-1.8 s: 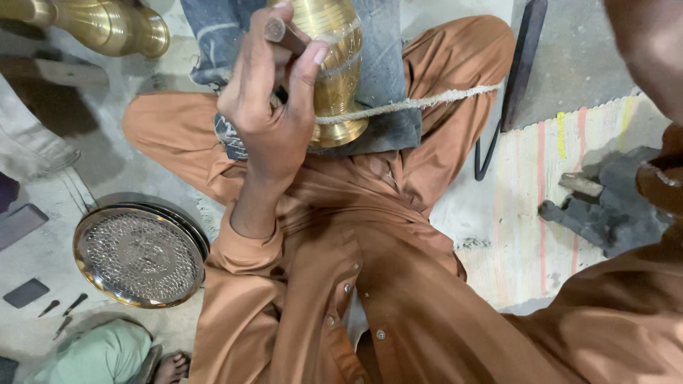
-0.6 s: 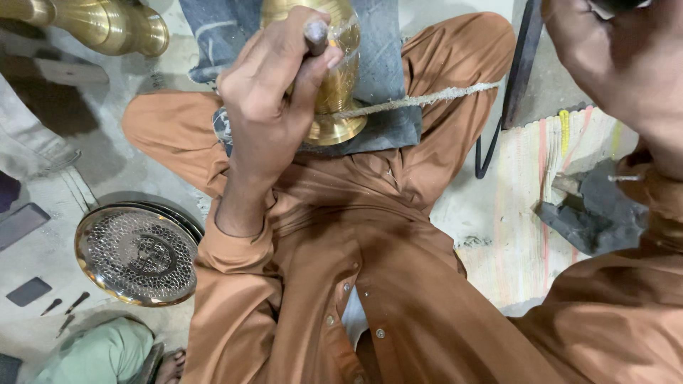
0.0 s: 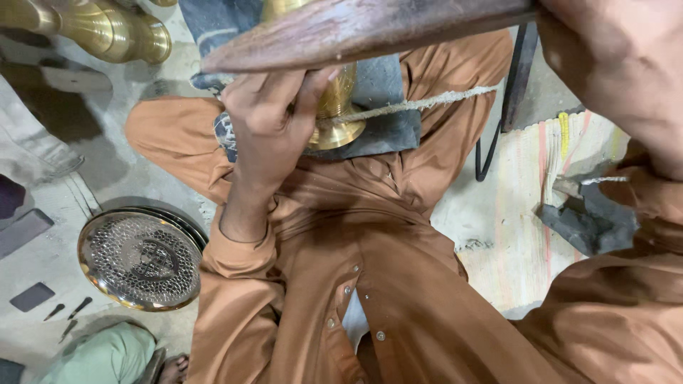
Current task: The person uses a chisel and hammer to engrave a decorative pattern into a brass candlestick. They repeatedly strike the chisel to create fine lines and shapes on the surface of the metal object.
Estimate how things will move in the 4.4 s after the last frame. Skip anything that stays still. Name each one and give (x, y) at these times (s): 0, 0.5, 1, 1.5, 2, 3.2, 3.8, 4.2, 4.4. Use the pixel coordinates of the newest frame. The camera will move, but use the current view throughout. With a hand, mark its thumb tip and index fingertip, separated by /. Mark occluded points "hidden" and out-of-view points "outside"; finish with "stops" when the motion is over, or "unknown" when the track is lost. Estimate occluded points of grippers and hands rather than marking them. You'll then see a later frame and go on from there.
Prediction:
dark metal chisel: (317, 58) (318, 59) (311, 54) (192, 120) hidden hidden outside outside outside
tapered wooden mallet stick: hidden (385, 23) (383, 11) (517, 14) (442, 36) outside outside outside outside
engraved brass vase: (338, 85) (338, 85) (338, 85) (338, 85) (338, 85) (338, 85) outside outside outside
frayed white rope: (406, 106) (406, 106) (406, 106) (406, 106) (406, 106) (300, 26) (303, 13) stops
left hand: (327, 64)/(317, 44) (330, 62)/(318, 50) (333, 68)/(309, 44) (230, 120)/(204, 110) (303, 164)/(301, 160) (256, 57)/(217, 45) outside outside outside

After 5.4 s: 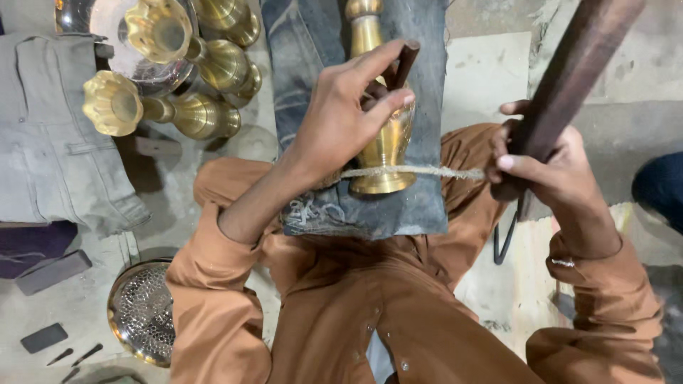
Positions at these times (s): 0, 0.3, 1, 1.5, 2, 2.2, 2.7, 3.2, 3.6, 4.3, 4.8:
dark metal chisel: (402, 68) (403, 65) (397, 82) (404, 81) (401, 80) (402, 81) (405, 83) (404, 85) (404, 96) (412, 100) (420, 122)
tapered wooden mallet stick: (566, 85) (569, 69) outside (521, 24) (498, 31) (483, 52) (483, 48) (496, 25) (471, 65) (480, 73) (580, 87)
left hand: (410, 93)/(406, 38) (407, 95)/(402, 44) (409, 99)/(408, 55) (411, 99)/(412, 61) (408, 100)/(405, 64) (408, 100)/(405, 63) (409, 107)/(406, 69) (408, 111)/(407, 74) (410, 115)/(413, 75) (409, 124)/(416, 89) (410, 148)/(436, 111)
right hand: (506, 160)/(510, 111) (522, 137)/(541, 92) (569, 74)/outside (571, 78)/outside (558, 77)/(585, 1) (553, 91)/(575, 10) (549, 90)/(570, 16) (540, 77)/(575, 7) (531, 89)/(572, 21) (521, 115)/(547, 62) (507, 143)/(547, 113)

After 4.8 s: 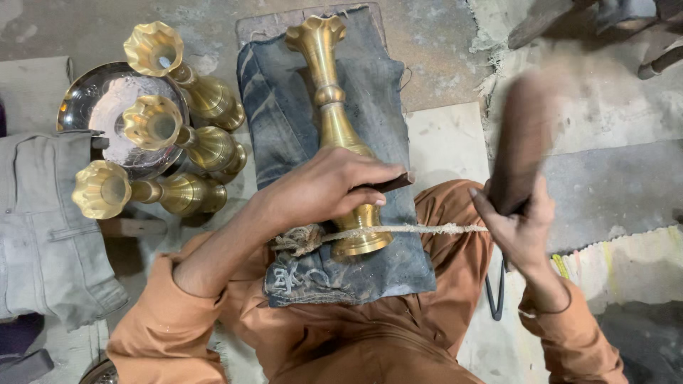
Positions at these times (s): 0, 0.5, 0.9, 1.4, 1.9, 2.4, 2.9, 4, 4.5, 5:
dark metal chisel: (391, 183) (403, 200) (389, 172) (391, 178) (371, 168) (343, 167) (324, 185) (331, 174) (355, 154) (360, 156)
tapered wooden mallet stick: (522, 144) (532, 185) (494, 189) (488, 172) (435, 133) (388, 106) (330, 126) (370, 113) (450, 133) (441, 125)
left hand: (384, 207)/(403, 173) (389, 214)/(415, 192) (383, 200)/(403, 163) (380, 199)/(404, 164) (371, 188)/(376, 157) (355, 183)/(346, 162) (344, 188)/(335, 182) (350, 185)/(335, 166) (366, 174)/(356, 145) (367, 174)/(363, 141)
right hand: (474, 196)/(501, 167) (476, 219)/(515, 192) (485, 214)/(518, 195) (499, 193)/(542, 180) (485, 166)/(484, 114) (470, 129)/(441, 67) (447, 122)/(374, 73) (480, 135)/(427, 74) (532, 162)/(509, 106) (512, 149)/(522, 92)

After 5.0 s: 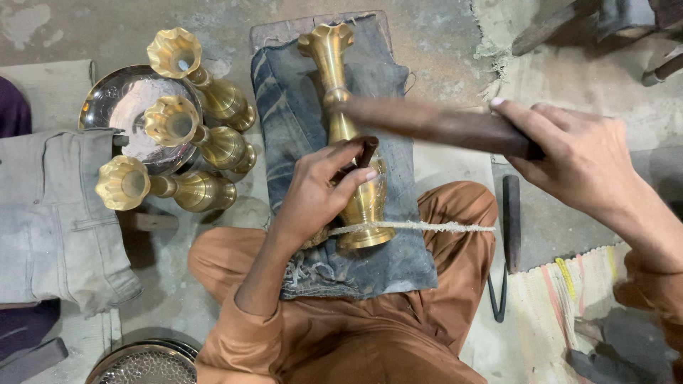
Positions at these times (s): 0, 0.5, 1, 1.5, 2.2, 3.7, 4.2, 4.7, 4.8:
dark metal chisel: (365, 154) (366, 154) (365, 158) (365, 157) (357, 146) (350, 157) (345, 163) (340, 180) (338, 187)
tapered wooden mallet stick: (443, 126) (512, 66) (504, 68) (446, 102) (458, 126) (405, 90) (408, 70) (371, 82) (397, 145)
left hand: (372, 171)/(368, 140) (372, 170)/(368, 138) (371, 174)/(368, 143) (370, 174)/(364, 144) (371, 163)/(360, 130) (366, 170)/(348, 144) (361, 175)/(347, 148) (359, 182)/(345, 170) (358, 182)/(345, 170)
right hand: (511, 149)/(519, 94) (492, 141)/(512, 90) (488, 149)/(504, 90) (492, 162)/(495, 110) (530, 150)/(513, 105) (479, 131)/(468, 61) (473, 130)/(466, 50) (474, 142)/(448, 74) (477, 135)/(439, 84)

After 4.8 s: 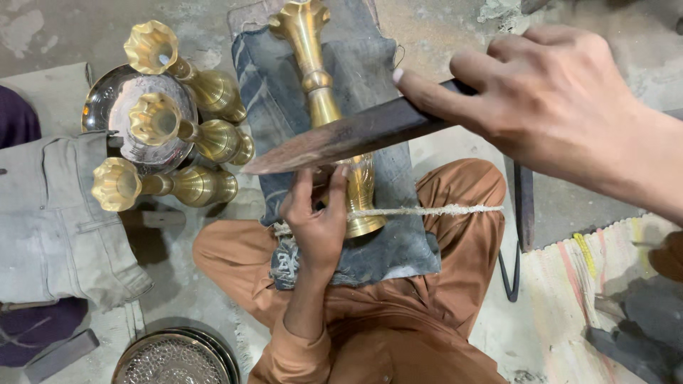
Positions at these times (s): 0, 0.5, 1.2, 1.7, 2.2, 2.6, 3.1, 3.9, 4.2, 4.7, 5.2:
dark metal chisel: (321, 176) (322, 182) (325, 192) (330, 171) (334, 170) (358, 147) (379, 141) (405, 166) (409, 153) (403, 154) (393, 146)
tapered wooden mallet stick: (374, 128) (369, 130) (386, 146) (395, 120) (382, 123) (464, 61) (435, 131) (466, 163) (464, 170) (562, 140) (497, 92)
left hand: (342, 169)/(328, 157) (341, 170)/(331, 165) (345, 180)/(324, 167) (351, 166)/(333, 152) (356, 163)/(330, 144) (371, 161)/(359, 133) (383, 163)/(385, 126) (389, 183)/(413, 167) (399, 181)/(423, 139) (392, 175)/(420, 142) (388, 168)/(401, 129)
right hand: (462, 110)/(410, 57) (463, 90)/(390, 66) (498, 114)/(413, 84) (513, 96)/(458, 47) (475, 118)/(448, 51) (469, 131)/(475, 65) (463, 169)/(488, 116) (454, 209)/(479, 179) (454, 219)/(474, 188) (474, 191)/(505, 178) (472, 168)/(501, 124)

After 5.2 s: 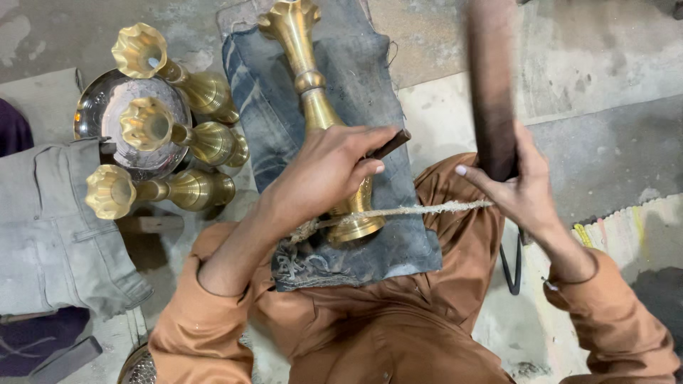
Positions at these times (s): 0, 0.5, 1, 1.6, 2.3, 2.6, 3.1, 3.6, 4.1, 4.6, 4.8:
dark metal chisel: (388, 145) (329, 145) (334, 146) (333, 147) (337, 156) (339, 160) (342, 161) (362, 153) (368, 152) (391, 164) (393, 169)
tapered wooden mallet stick: (493, 85) (437, 102) (514, 43) (395, 103) (401, 115) (428, 106) (478, 61) (434, 133) (489, 98) (478, 147) (461, 155)
left hand: (384, 167)/(395, 127) (349, 155)/(329, 124) (350, 156)/(331, 132) (350, 157)/(326, 127) (353, 165)/(334, 146) (354, 172)/(334, 141) (358, 170)/(336, 145) (373, 172)/(365, 136) (376, 171)/(370, 134) (385, 185)/(403, 146) (383, 189)/(403, 157)
right hand: (469, 164)/(497, 118) (499, 147)/(491, 85) (495, 95)/(514, 2) (466, 106)/(444, 27) (493, 118)/(456, 53) (514, 124)/(481, 59) (507, 126)/(504, 50) (478, 157)/(494, 91) (502, 164)/(538, 108) (471, 186)/(502, 151) (471, 188)/(498, 156)

